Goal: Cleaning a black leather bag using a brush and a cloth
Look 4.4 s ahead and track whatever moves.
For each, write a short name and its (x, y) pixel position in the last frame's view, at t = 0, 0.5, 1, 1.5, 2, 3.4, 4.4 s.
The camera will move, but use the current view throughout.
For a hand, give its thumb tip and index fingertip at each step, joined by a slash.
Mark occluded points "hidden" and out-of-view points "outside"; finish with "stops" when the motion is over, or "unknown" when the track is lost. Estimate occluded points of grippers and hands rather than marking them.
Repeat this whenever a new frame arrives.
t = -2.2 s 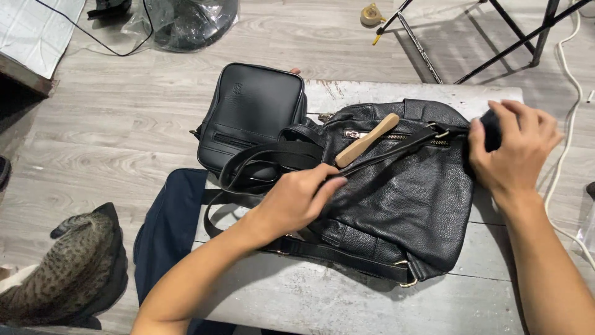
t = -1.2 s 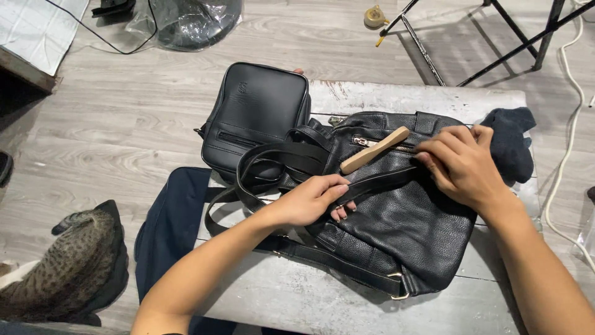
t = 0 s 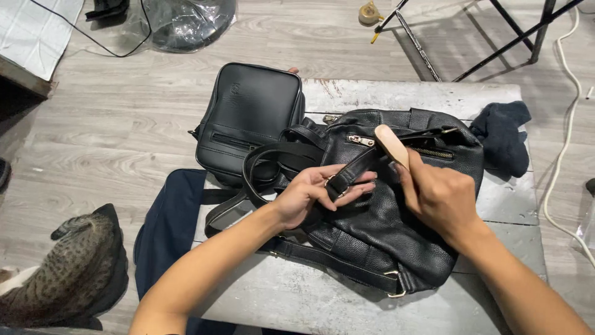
wooden-handled brush: (398, 154) (427, 142) (427, 150) (379, 183) (355, 208) (391, 172) (386, 178)
left hand: (330, 213)/(362, 169) (323, 209)/(353, 185) (335, 168)/(353, 162) (349, 188)/(364, 173) (350, 215)/(363, 164) (343, 214)/(363, 170) (343, 212)/(359, 168)
right hand: (399, 173)/(404, 160) (423, 158)/(430, 142) (418, 169)/(435, 171) (385, 199)/(395, 200) (371, 214)/(374, 216) (397, 183)/(408, 186) (391, 192)/(399, 195)

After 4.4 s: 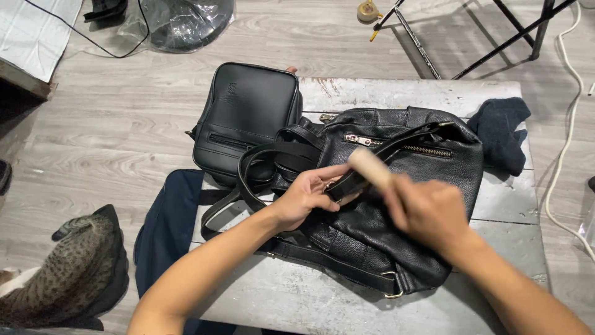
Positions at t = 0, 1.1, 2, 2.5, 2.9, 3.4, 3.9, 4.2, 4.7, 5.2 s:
wooden-handled brush: (381, 177) (358, 203) (440, 129) (371, 141) (364, 150) stops
dark navy cloth: (500, 134) (500, 134) (500, 134) (500, 134) (500, 134) (493, 124) (442, 156) (341, 200) (407, 146) (395, 161)
left hand: (339, 211)/(355, 167) (341, 212)/(356, 163) (336, 210)/(357, 168) (357, 212)/(368, 200) (352, 195)/(352, 210) (341, 174)/(352, 181) (341, 181)/(358, 188) (335, 183)/(346, 181) (340, 174)/(361, 172) (343, 182)/(359, 174)
right hand: (387, 191)/(396, 193) (371, 212)/(374, 211) (436, 146)/(450, 159) (387, 151)/(379, 133) (430, 123)/(430, 97) (492, 166)/(468, 117) (432, 180)/(456, 138) (331, 229)/(322, 202) (401, 163)/(401, 127) (384, 174)/(384, 153)

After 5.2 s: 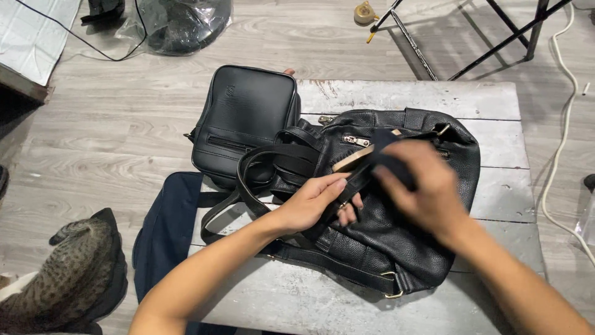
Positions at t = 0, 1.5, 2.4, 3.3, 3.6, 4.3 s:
wooden-handled brush: (361, 155) (361, 155) (359, 158) (456, 149) (458, 154) (474, 138)
dark navy cloth: (394, 163) (460, 136) (498, 119) stops
left hand: (342, 184)/(358, 176) (349, 200)/(360, 185) (358, 212)/(354, 186) (350, 220)/(357, 200) (350, 218)/(357, 199) (354, 141)/(334, 142)
right hand: (383, 175)/(383, 155) (454, 137)/(460, 119) (373, 164)/(366, 146) (462, 160)/(454, 139) (469, 165)/(460, 145) (447, 165)/(475, 150)

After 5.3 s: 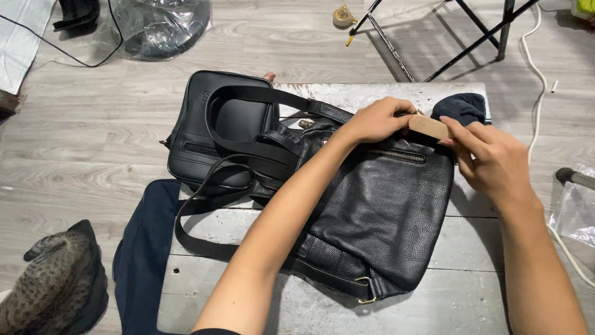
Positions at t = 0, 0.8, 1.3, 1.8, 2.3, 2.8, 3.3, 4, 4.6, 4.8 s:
wooden-handled brush: (439, 131) (443, 149) (435, 148) (443, 142) (389, 192) (353, 205) stops
dark navy cloth: (461, 111) (461, 111) (461, 111) (461, 111) (461, 111) (453, 119) (413, 134) (425, 142) (427, 138) (431, 132)
left hand: (415, 119)/(416, 123) (418, 112)/(411, 125) (395, 163)/(414, 155) (386, 162)/(412, 155) (373, 182)/(372, 179) (410, 171)/(410, 135) (391, 165)/(409, 155) (389, 166)/(409, 154) (401, 130)/(405, 121) (410, 118)/(410, 120)
right hand: (448, 143)/(442, 122) (457, 157)/(449, 138) (450, 153)/(443, 140) (448, 154)/(446, 134) (408, 189)/(403, 170) (443, 129)/(459, 100) (428, 151)/(427, 114) (435, 157)/(424, 127) (431, 162)/(428, 133) (434, 144)/(428, 131)

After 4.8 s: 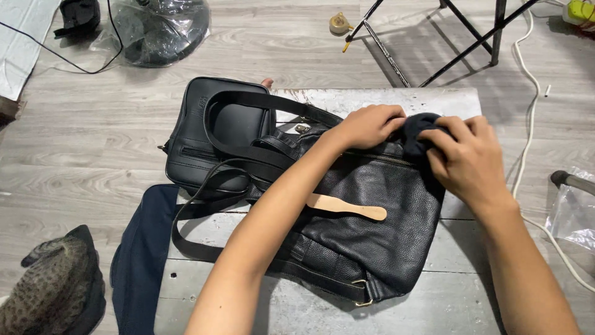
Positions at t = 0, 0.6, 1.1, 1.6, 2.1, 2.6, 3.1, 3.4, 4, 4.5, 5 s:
wooden-handled brush: (347, 207) (347, 207) (347, 207) (338, 208) (448, 144) (443, 139) (415, 164) (408, 166) (410, 162) (343, 142) (306, 146)
dark navy cloth: (424, 136) (477, 121) (444, 119) stops
left hand: (403, 122)/(404, 124) (366, 129)/(356, 127) (300, 194)/(326, 177) (333, 182)/(329, 172) (316, 149)/(306, 132) (312, 158)/(316, 150) (329, 201)/(337, 177) (330, 215)/(331, 183) (396, 223)/(397, 175) (395, 226)/(390, 186) (391, 227)/(378, 198)
right hand: (428, 147)/(421, 134) (477, 131)/(472, 108) (444, 138)/(440, 118) (354, 209)/(348, 201) (417, 171)/(456, 151) (427, 165)/(454, 155) (419, 182)/(396, 152) (415, 184)/(397, 148) (416, 173)/(413, 156) (347, 148)/(362, 144) (320, 149)/(314, 135)

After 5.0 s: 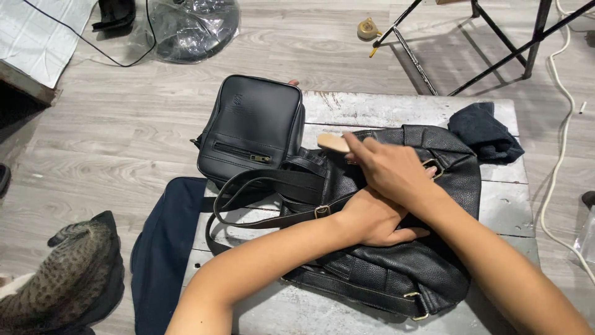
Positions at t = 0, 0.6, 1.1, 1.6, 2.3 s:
wooden-handled brush: (342, 146) (374, 140) (437, 123) (422, 146) (480, 143)
left hand: (427, 233)/(411, 204) (424, 234)/(421, 196) (428, 234)/(431, 180) stops
right hand: (357, 150)/(350, 136) (386, 152)/(386, 136) (434, 135)/(443, 125) (432, 155)/(437, 140) (477, 153)/(491, 154)

